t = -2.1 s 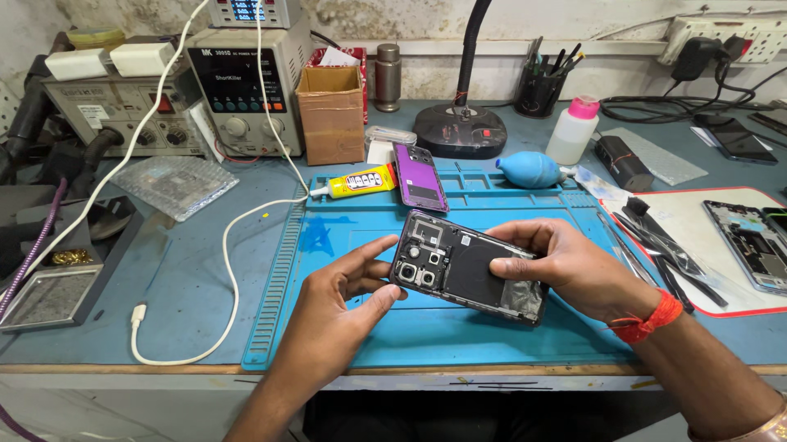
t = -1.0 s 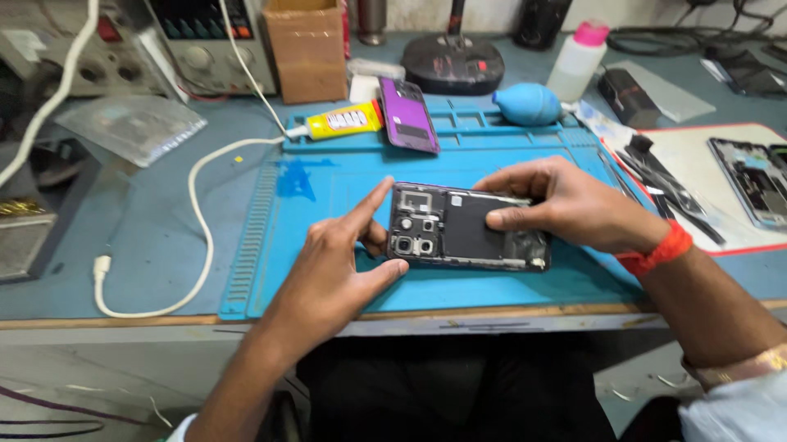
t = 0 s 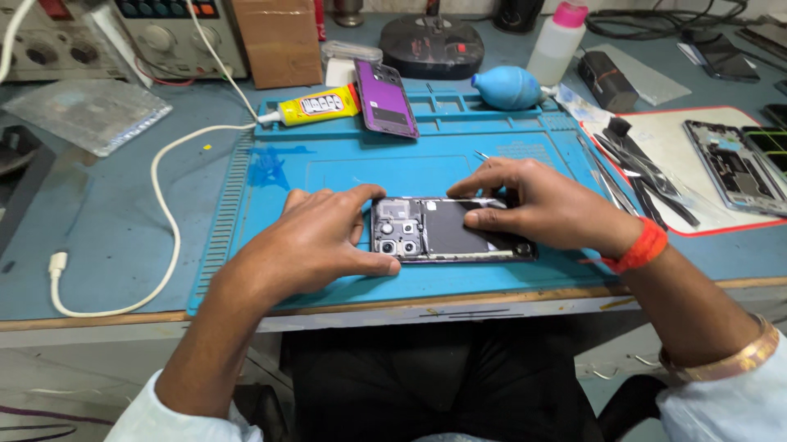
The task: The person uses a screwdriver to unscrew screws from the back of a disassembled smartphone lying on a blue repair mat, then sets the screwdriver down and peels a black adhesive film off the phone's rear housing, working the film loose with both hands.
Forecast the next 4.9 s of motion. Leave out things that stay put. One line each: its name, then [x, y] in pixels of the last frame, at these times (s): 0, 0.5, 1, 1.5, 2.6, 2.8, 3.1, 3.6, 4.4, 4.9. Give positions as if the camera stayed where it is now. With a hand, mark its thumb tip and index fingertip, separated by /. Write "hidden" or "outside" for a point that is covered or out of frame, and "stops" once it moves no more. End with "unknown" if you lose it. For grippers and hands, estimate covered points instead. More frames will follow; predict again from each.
smartphone with exposed back: [453, 230] [451, 231] [452, 232] [454, 234] [456, 236] [455, 235] [456, 237] [458, 243] [463, 254] [465, 253]
silver metal tweezers: hidden hidden hidden hidden hidden hidden hidden hidden [598, 180] [645, 133]
black adhesive film: [470, 228] [461, 235] [458, 240] [466, 220] [468, 223] [470, 224] [475, 232] [477, 239] [484, 249] [484, 247]
left hand: [396, 274]/[380, 201] [399, 281]/[387, 198] [417, 281]/[415, 184] [418, 282]/[413, 201] [421, 282]/[416, 206] [420, 283]/[416, 207] [419, 281]/[413, 208] [414, 284]/[407, 218] [409, 292]/[404, 226] [418, 298]/[412, 231]
right hand: [466, 223]/[450, 197] [491, 189]/[440, 214] [497, 173]/[421, 226] [494, 187]/[425, 222] [507, 202]/[437, 246] [516, 203]/[432, 238] [543, 193]/[508, 176] [592, 173]/[598, 161] [598, 192]/[628, 197] [631, 136]/[629, 112]

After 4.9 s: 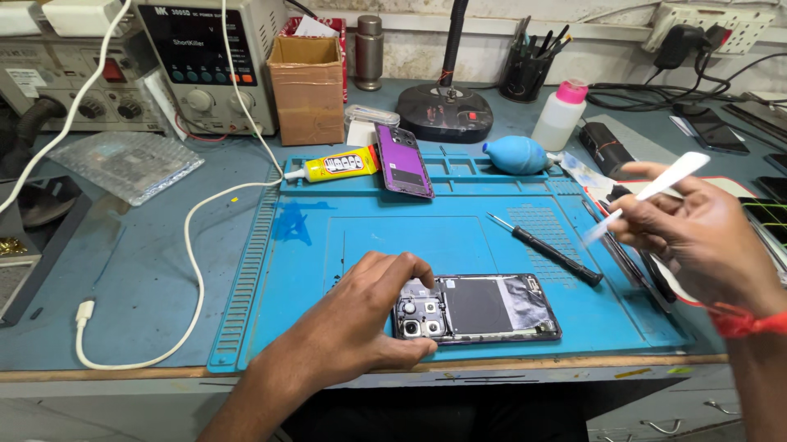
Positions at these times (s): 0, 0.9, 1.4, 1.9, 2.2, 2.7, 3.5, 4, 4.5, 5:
silver metal tweezers: [646, 198] [541, 319] [537, 361] [527, 314] [537, 362] [536, 353] [526, 395] [567, 348] [537, 348] [526, 355]
black adhesive film: [494, 304] [490, 292] [489, 296] [484, 292] [489, 296] stops
left hand: [428, 354]/[424, 285] [431, 356]/[427, 288] [429, 352]/[423, 289] [428, 351]/[420, 287] [427, 351]/[420, 285] [428, 349]/[420, 282] [427, 346]/[417, 276] [409, 352]/[415, 281] [414, 352]/[432, 270] [415, 346]/[434, 268]
right hand: [632, 201]/[629, 177] [515, 320]/[531, 311] [504, 352]/[516, 344] [496, 324]/[493, 317] [498, 345]/[502, 335] [497, 348]/[502, 335] [488, 368]/[492, 353] [528, 337]/[527, 333] [496, 341]/[502, 333] [485, 347]/[485, 331]

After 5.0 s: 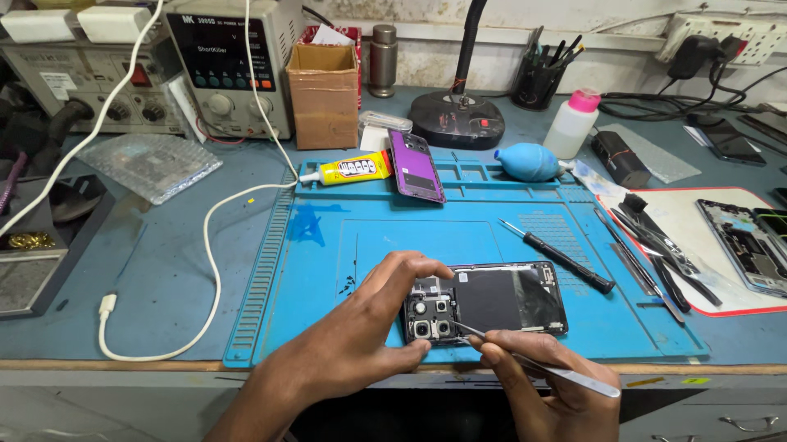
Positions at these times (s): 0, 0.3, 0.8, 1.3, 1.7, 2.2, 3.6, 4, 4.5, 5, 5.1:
silver metal tweezers: [536, 360] [532, 391] [485, 383] [645, 282] [600, 247] [610, 251] stops
black adhesive film: [503, 298] [503, 298] [501, 299] [507, 301] [507, 302] [508, 303] [518, 310] [490, 285] [484, 280] [491, 281] [497, 282]
left hand: [424, 350]/[444, 272] [423, 349]/[444, 276] [422, 349]/[436, 276] [423, 348]/[444, 245] [422, 347]/[444, 245] [424, 348]/[444, 239] [429, 347]/[450, 242] [437, 351]/[439, 264] [436, 351]/[438, 273] stops
right hand: [494, 353]/[494, 337] [486, 354]/[488, 340] [477, 394]/[487, 377] [635, 250]/[632, 232] [591, 250]/[607, 240] [529, 287]/[547, 258] [530, 312]/[519, 313] [508, 253]/[488, 283] [500, 238]/[498, 277] [513, 241]/[505, 276] [524, 245]/[515, 274]

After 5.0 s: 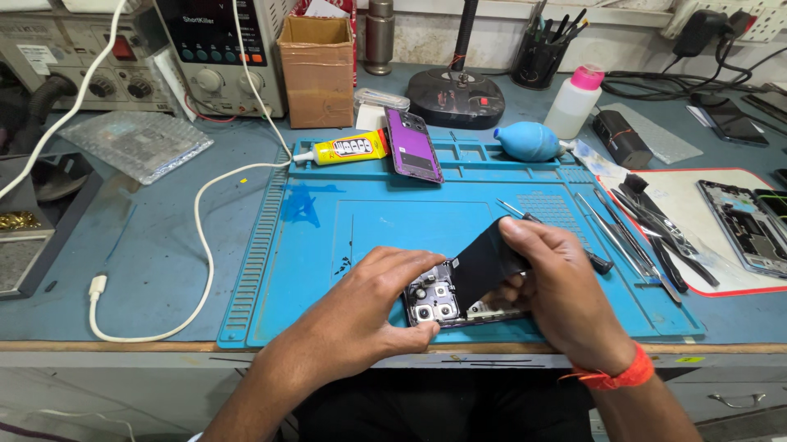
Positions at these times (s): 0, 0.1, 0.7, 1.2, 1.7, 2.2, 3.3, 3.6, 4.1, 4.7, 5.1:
black adhesive film: [488, 263] [494, 264] [499, 269] [498, 268] [494, 268] [501, 258] [461, 246] [442, 251] [441, 254] [449, 250] [474, 250]
left hand: [434, 334]/[439, 258] [435, 333]/[440, 258] [432, 334]/[440, 259] [435, 334]/[439, 258] [443, 327]/[438, 258] [505, 299]/[490, 271] [453, 272]/[440, 270] [434, 281]/[422, 282] [427, 282]/[427, 288] [437, 278]/[433, 286] [456, 277]/[450, 258]
right hand: [511, 223]/[502, 258] [522, 226]/[512, 256] [539, 235]/[527, 251] [535, 243]/[526, 254] [529, 259]/[514, 264] [522, 270]/[509, 281] [472, 251]/[458, 277] [458, 245]/[444, 275] [455, 248]/[439, 269] [467, 253]/[449, 270] [499, 252]/[487, 260]

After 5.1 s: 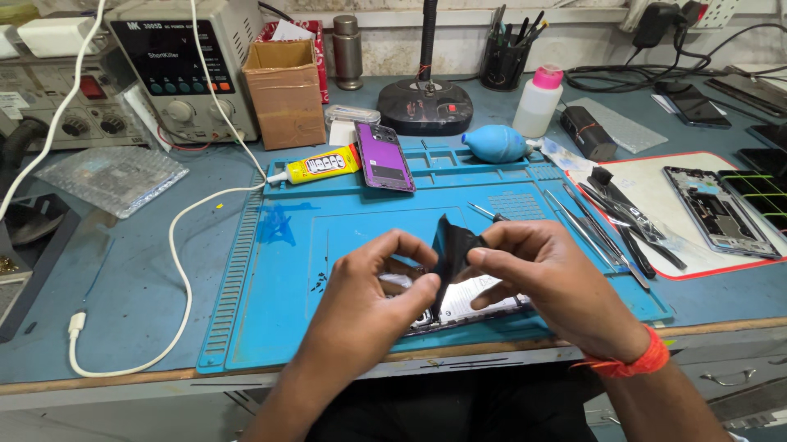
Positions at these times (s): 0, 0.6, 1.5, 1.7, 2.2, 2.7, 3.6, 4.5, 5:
black adhesive film: [453, 254] [467, 257] [463, 255] [461, 254] [461, 253] [462, 254] [455, 248] [447, 262] [465, 267]
left hand: [436, 282]/[430, 264] [470, 296]/[455, 242] [461, 287]/[444, 287] [451, 287]/[439, 287] [451, 283]/[444, 291] [447, 286]/[446, 284] [452, 274]/[450, 248] [428, 252]/[443, 225] [455, 271]/[461, 211]
right hand: [477, 253]/[467, 263] [492, 263]/[487, 262] [471, 274]/[467, 279] [467, 278]/[462, 279] [471, 275]/[463, 275] [474, 275]/[466, 273] [483, 259]/[459, 249] [457, 282]/[458, 229] [487, 269]/[470, 224]

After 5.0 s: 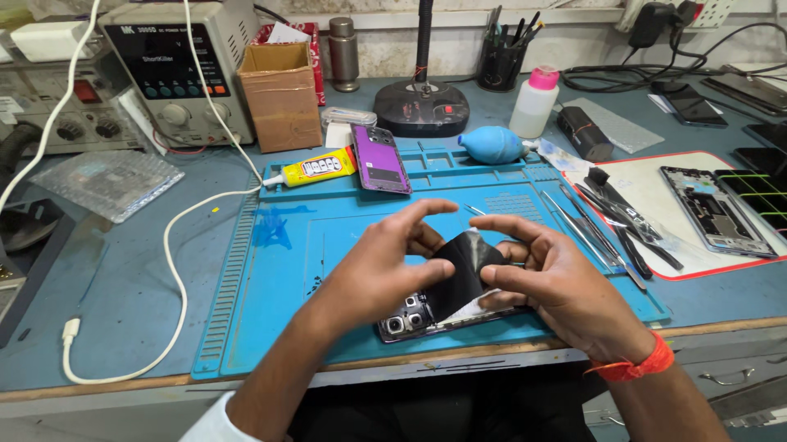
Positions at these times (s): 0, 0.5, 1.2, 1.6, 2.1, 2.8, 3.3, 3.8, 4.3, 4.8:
left hand: [452, 272]/[458, 212] [452, 272]/[456, 247] [452, 259]/[452, 248] [449, 260]/[446, 250] [447, 263]/[448, 239] [444, 259]/[445, 246] [443, 261]/[439, 251] [443, 258]/[444, 244] [436, 261]/[435, 245] [439, 256]/[443, 244]
right hand: [484, 271]/[467, 225] [476, 245]/[467, 255] [467, 243]/[463, 254] [465, 243]/[459, 254] [461, 241]/[463, 253] [466, 241]/[458, 245] stops

